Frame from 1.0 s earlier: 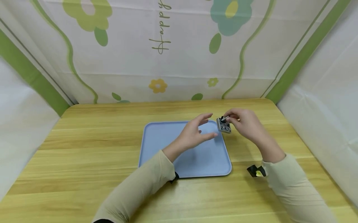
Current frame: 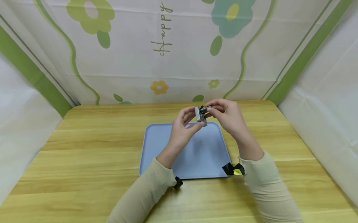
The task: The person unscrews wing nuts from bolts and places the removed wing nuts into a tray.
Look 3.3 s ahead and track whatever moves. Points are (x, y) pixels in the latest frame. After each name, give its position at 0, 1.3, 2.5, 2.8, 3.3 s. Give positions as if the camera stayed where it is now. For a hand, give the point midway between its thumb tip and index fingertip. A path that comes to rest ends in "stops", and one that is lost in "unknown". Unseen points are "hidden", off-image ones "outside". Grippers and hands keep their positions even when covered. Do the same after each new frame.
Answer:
silver metal block with bolt: (200, 116) (189, 104) (186, 104) stops
black wing nut: (203, 110) (193, 98) (190, 98) stops
left hand: (200, 115) (190, 107) (188, 108) stops
right hand: (207, 107) (192, 97) (189, 99) (190, 100) (188, 102)

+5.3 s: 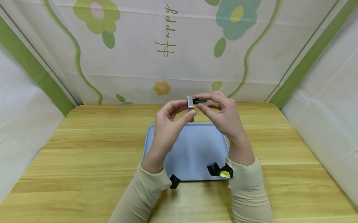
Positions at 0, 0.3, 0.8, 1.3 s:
right hand: (197, 101) (204, 95) (201, 103) (198, 103)

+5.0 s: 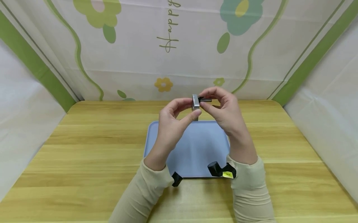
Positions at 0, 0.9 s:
right hand: (201, 99) (206, 94)

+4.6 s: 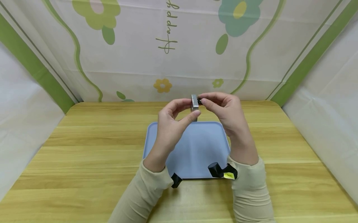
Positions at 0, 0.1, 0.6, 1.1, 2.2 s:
right hand: (201, 99) (201, 99) (200, 101) (209, 91) (202, 97)

